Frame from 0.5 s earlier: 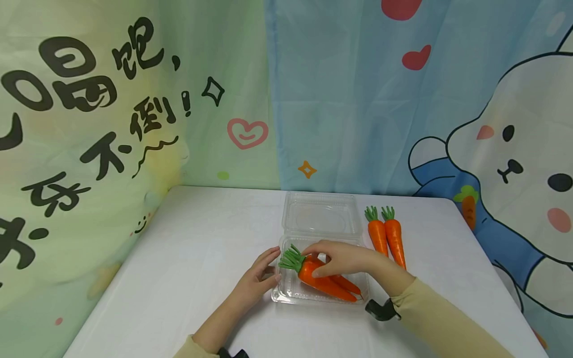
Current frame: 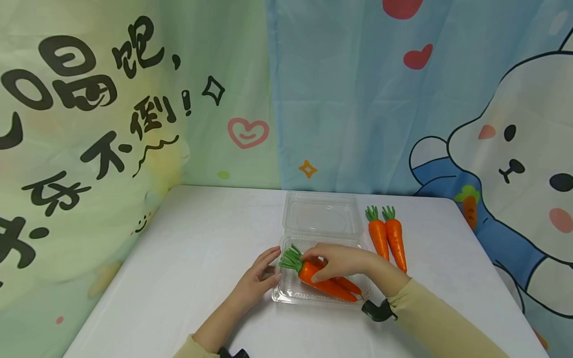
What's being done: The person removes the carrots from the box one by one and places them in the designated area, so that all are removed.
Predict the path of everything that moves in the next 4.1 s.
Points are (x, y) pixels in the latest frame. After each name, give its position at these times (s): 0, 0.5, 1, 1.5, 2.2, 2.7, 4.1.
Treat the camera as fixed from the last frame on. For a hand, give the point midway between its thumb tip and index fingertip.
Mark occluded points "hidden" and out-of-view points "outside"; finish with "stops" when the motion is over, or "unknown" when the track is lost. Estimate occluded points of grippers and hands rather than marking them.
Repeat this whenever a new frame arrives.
orange toy carrot with green leaves: (321, 281) (322, 281) (322, 279) (329, 256) (399, 231) (412, 240) (408, 242)
right hand: (313, 269) (313, 272) (314, 270) (324, 239) (401, 207) (416, 219) (388, 207)

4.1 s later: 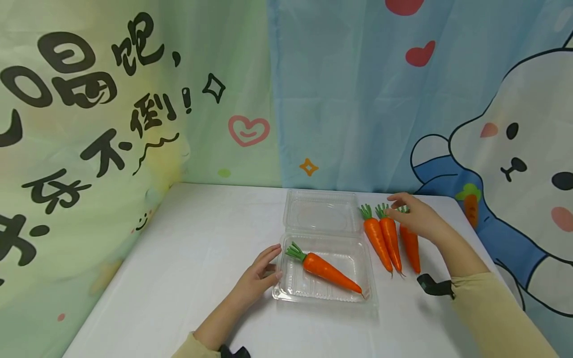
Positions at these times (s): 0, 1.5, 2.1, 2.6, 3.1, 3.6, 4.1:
orange toy carrot with green leaves: (327, 271) (324, 274) (324, 274) (322, 269) (332, 244) (376, 227) (413, 233)
right hand: (388, 205) (314, 257) (317, 263) (318, 256) (334, 225) (377, 205) (413, 211)

